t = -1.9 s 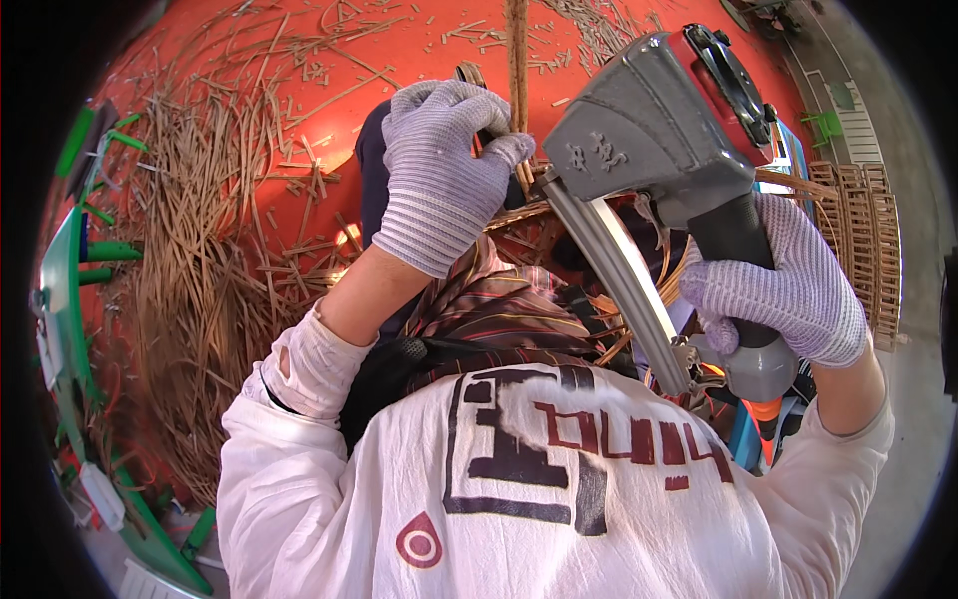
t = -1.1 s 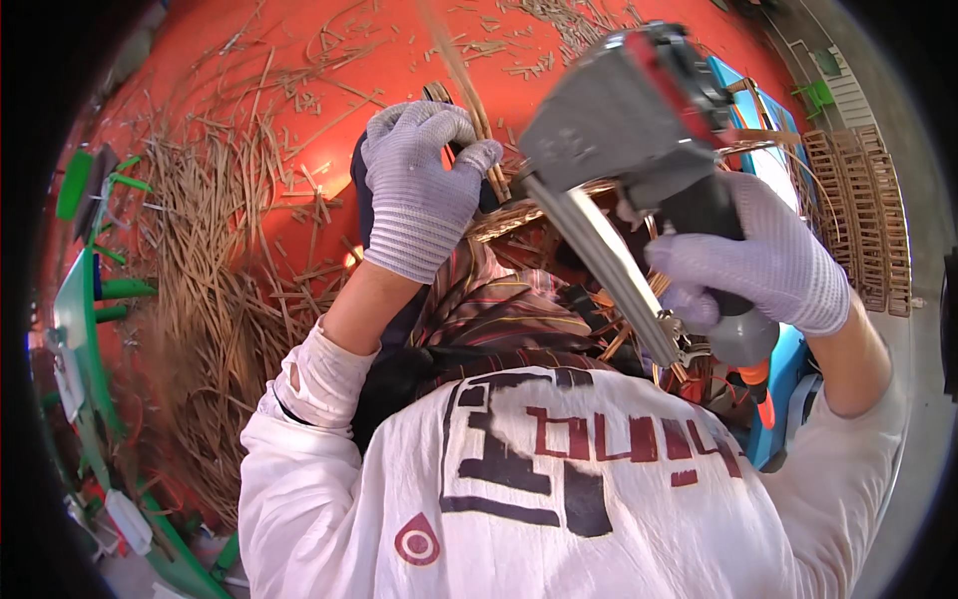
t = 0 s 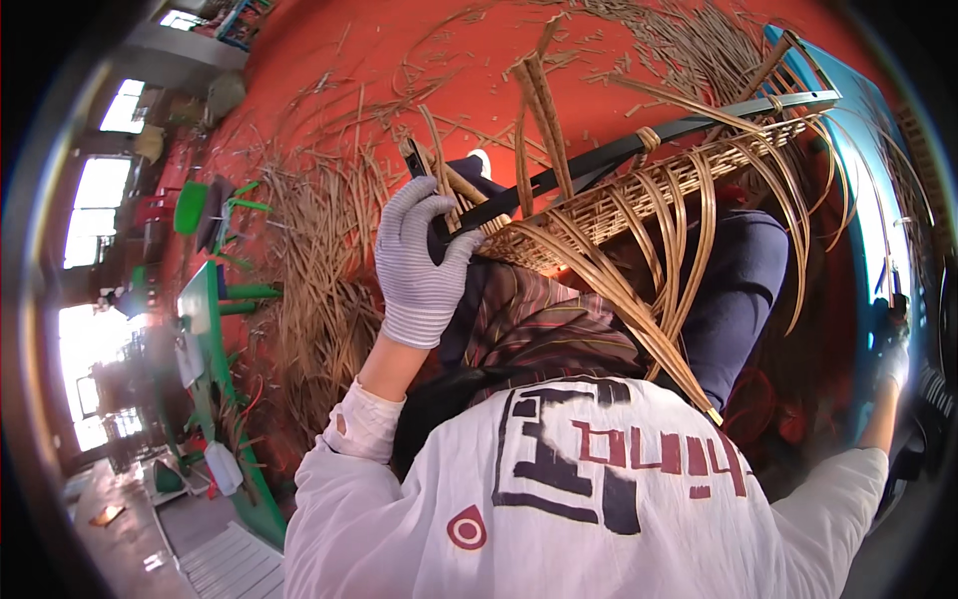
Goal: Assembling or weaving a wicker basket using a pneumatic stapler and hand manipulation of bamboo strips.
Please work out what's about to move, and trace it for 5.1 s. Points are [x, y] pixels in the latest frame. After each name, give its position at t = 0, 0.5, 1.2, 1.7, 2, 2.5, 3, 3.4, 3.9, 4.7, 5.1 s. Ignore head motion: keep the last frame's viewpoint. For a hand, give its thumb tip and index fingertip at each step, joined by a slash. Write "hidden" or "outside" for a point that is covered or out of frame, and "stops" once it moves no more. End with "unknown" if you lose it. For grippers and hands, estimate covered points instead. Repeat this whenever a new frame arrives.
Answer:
wicker basket with dark metal frame: [629, 183] [598, 193] [610, 183] [625, 193] [634, 190] [636, 190] [633, 193] [633, 191] [624, 204] [587, 196] [572, 196]
brown bamboo binding strip: [546, 120] [558, 142] [591, 139] [551, 122] [524, 113] [550, 122] [560, 123] [547, 115] [617, 192] [477, 298] [497, 320]
left hand: [472, 236]/[447, 202] [468, 241]/[431, 203] [466, 236]/[453, 201] [448, 210]/[466, 176] [448, 232]/[468, 191] [453, 230]/[471, 183] [460, 220]/[487, 163] [457, 226]/[471, 169] [475, 245]/[492, 215] [474, 190]/[481, 189] [477, 189]/[483, 183]
right hand: [887, 340]/[898, 336] [808, 237]/[814, 202] [517, 239]/[500, 219] [514, 230]/[498, 218] [509, 233]/[489, 216] [482, 240]/[481, 217] [467, 240]/[484, 243] [474, 233]/[476, 228] [487, 271]/[493, 250] [485, 344]/[495, 337] [492, 301]/[491, 289]

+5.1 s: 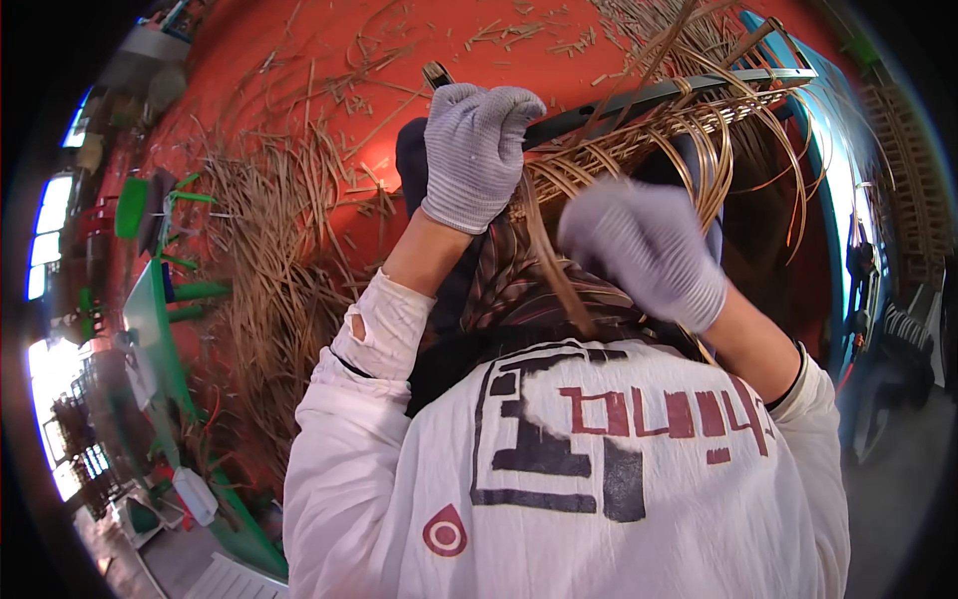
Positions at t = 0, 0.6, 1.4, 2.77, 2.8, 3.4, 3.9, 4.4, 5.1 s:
wicker basket with dark metal frame: [636, 132] [622, 127] [527, 173] [583, 131] [583, 131] [599, 165] [650, 137] [648, 135] [685, 104]
brown bamboo binding strip: [546, 258] [556, 270] [489, 44] [444, 46] [446, 48] [463, 32] [718, 183] [581, 267] [742, 248]
left hand: [534, 114]/[538, 110] [526, 105]/[531, 99] [517, 93]/[519, 88] [501, 139]/[507, 109] [504, 141]/[509, 110] [529, 149]/[524, 116] [525, 160]/[539, 122] [520, 166]/[538, 127] [515, 172]/[539, 127]
right hand: [574, 224]/[567, 213] [535, 261]/[518, 250] [492, 81]/[478, 89] [481, 71]/[475, 69] [481, 78]/[474, 77] [469, 58]/[470, 45] [541, 167]/[537, 154] [516, 175]/[522, 188] [562, 219]/[559, 206]

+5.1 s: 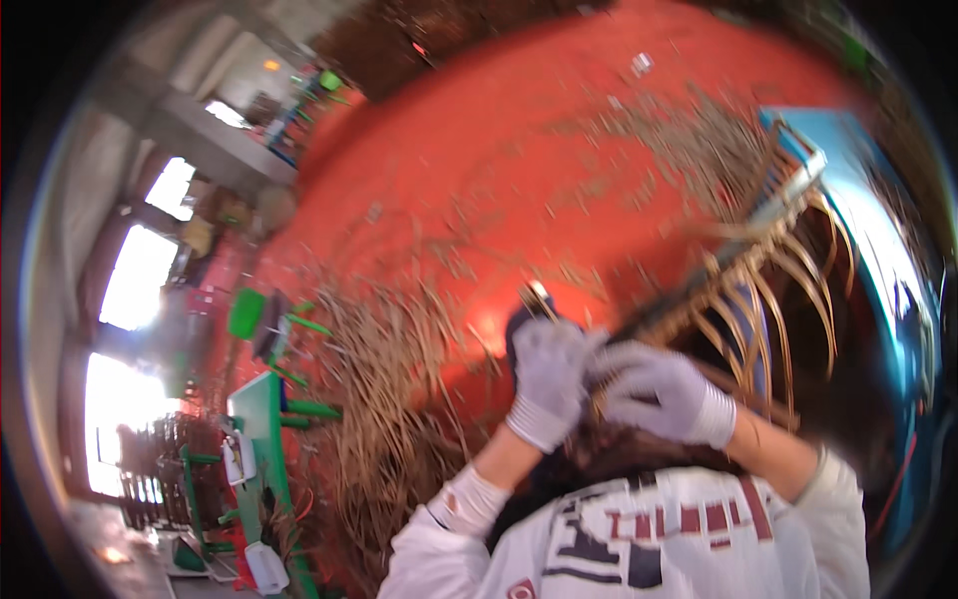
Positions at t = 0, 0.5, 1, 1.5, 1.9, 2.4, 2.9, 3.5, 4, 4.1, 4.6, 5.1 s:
wicker basket with dark metal frame: [704, 292] [719, 286] [716, 286] [686, 289] [693, 300] [685, 296] [681, 312] [685, 312] [684, 311] [685, 299] [701, 286] [641, 357]
brown bamboo binding strip: [748, 404] [721, 367] [739, 352] [619, 331] [613, 366] [601, 314] [630, 332] [605, 353] [593, 360] [594, 343] [579, 305] [574, 281]
left hand: [588, 368]/[602, 332] [604, 362]/[607, 328] [604, 367]/[612, 333] [596, 339]/[592, 338] [596, 342]/[595, 336] [572, 334]/[584, 317] [597, 325]/[609, 311] [596, 329]/[605, 319] [606, 338]/[601, 319] [598, 336]/[598, 324] [579, 329]/[585, 325] [581, 332]/[588, 329]
right hand: [615, 409]/[613, 400] [613, 398]/[606, 386] [627, 368]/[623, 368] [628, 349]/[621, 359] [629, 376]/[619, 386] [614, 340]/[609, 346] [634, 360]/[620, 362] [619, 372]/[612, 376] [609, 375]/[608, 383] [607, 364]/[605, 372] [592, 324]/[593, 328] [591, 298]/[592, 309]

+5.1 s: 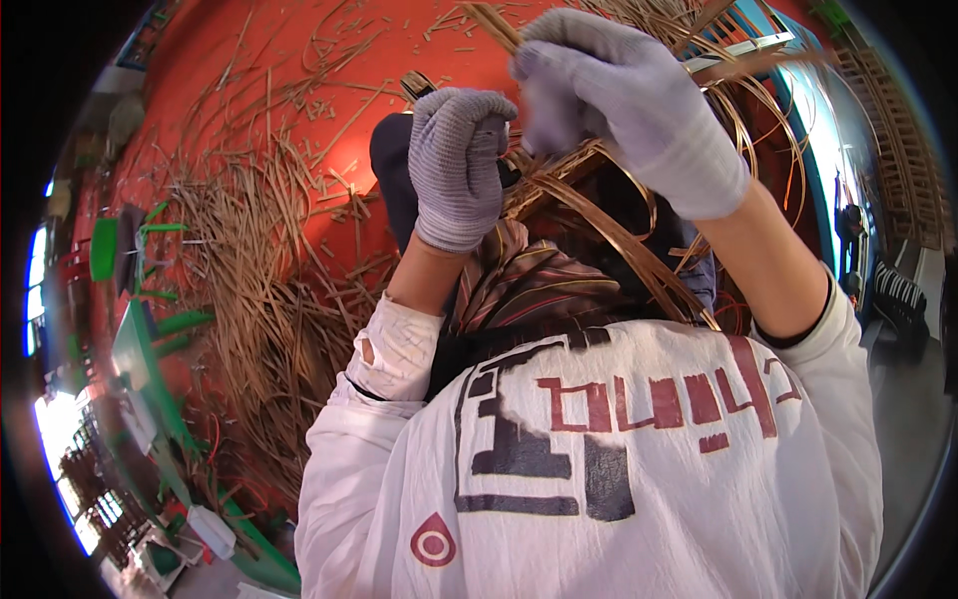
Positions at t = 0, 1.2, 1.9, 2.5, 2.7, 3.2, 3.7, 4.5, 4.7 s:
wicker basket with dark metal frame: [591, 154] [585, 143] [717, 89] [685, 90] [652, 110] [667, 93] [640, 88] [663, 94] [621, 121]
brown bamboo binding strip: [497, 30] hidden [766, 205] hidden hidden hidden hidden hidden hidden
left hand: [497, 115]/[506, 111] [535, 146]/[522, 131] [552, 163]/[535, 140] [563, 155]/[545, 132] [570, 164]/[551, 135] [570, 167]/[550, 134] [568, 168]/[553, 136] [571, 163]/[557, 132] [558, 164]/[540, 135]
right hand: [525, 55]/[522, 74] [478, 123]/[472, 108] [583, 151]/[571, 141] [586, 153]/[579, 143] [684, 1]/outside unknown

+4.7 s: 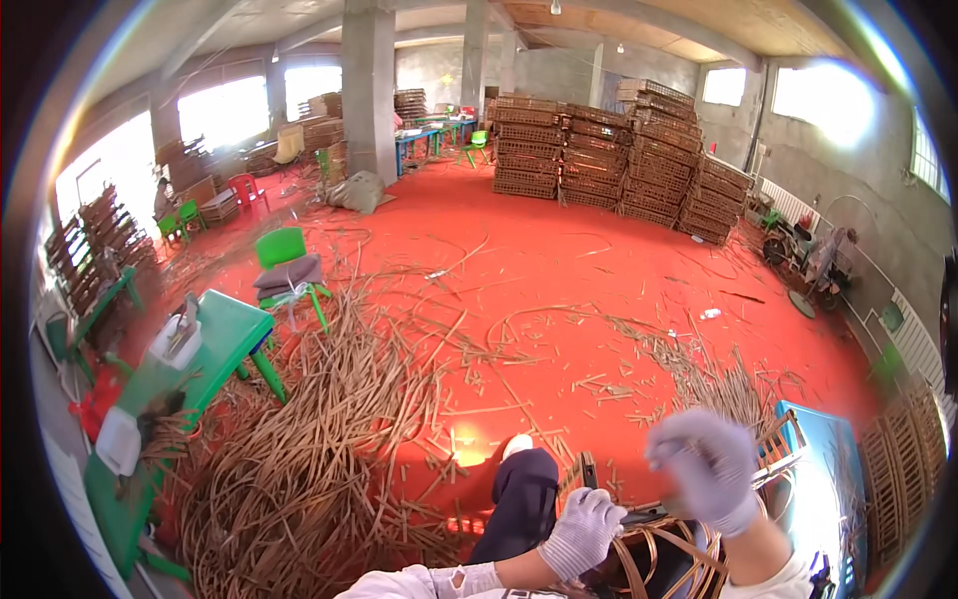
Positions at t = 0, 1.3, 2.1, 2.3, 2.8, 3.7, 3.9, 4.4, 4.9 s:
wicker basket with dark metal frame: [666, 520] [710, 506] [708, 503] [706, 504] [706, 507] [705, 506] [703, 508] [700, 515] [698, 504]
right hand: [670, 447]/[665, 439] [627, 538]/[629, 527] [615, 529]/[608, 537] [615, 528]/[609, 536] [617, 549]/[609, 540] [626, 557]/[624, 554] [638, 555]/[640, 554] [620, 569]/[625, 545] [638, 533]/[632, 533]

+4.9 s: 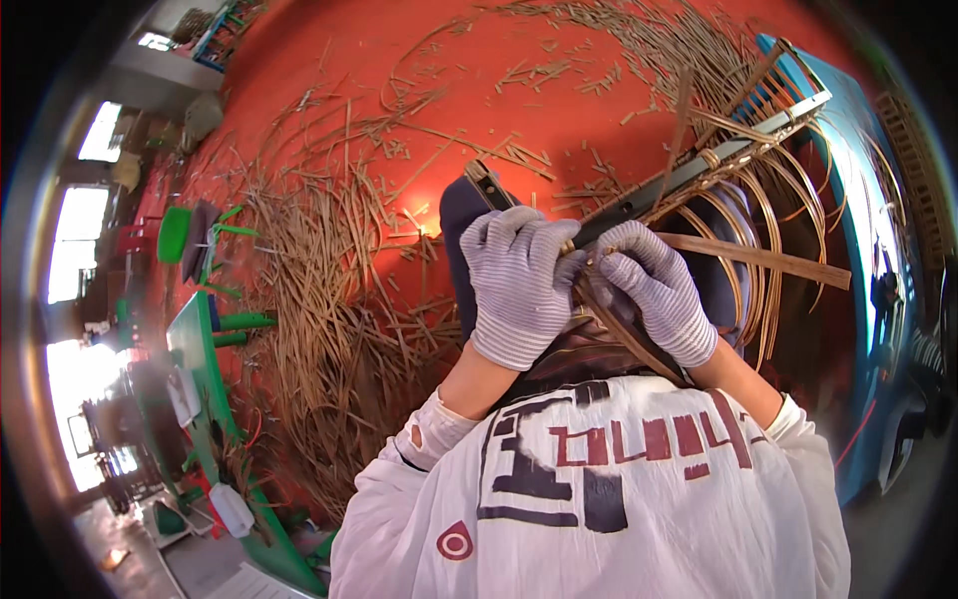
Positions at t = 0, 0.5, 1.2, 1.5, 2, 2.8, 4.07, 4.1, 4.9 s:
wicker basket with dark metal frame: [689, 180] [683, 184] [671, 194] [680, 184] [682, 180] [624, 233] [617, 233] [619, 233] [622, 246]
brown bamboo binding strip: [748, 258] [734, 294] [741, 287] [748, 183] [653, 109] [691, 123] [681, 127] [683, 127] [677, 135]
left hand: [577, 255]/[571, 226] [578, 256]/[567, 219] [587, 262]/[566, 222] [584, 271]/[570, 230] [582, 255]/[561, 227] [511, 242]/[515, 231] [458, 188]/[457, 181] [467, 189]/[466, 185] [546, 215]/[525, 202]
right hand: [608, 256]/[601, 258] [601, 273]/[593, 276] [605, 286]/[602, 278] [603, 234]/[598, 239] [558, 176]/[553, 181] [533, 205]/[542, 194] [525, 196]/[528, 189] [526, 195]/[528, 188] [520, 166]/[516, 169]

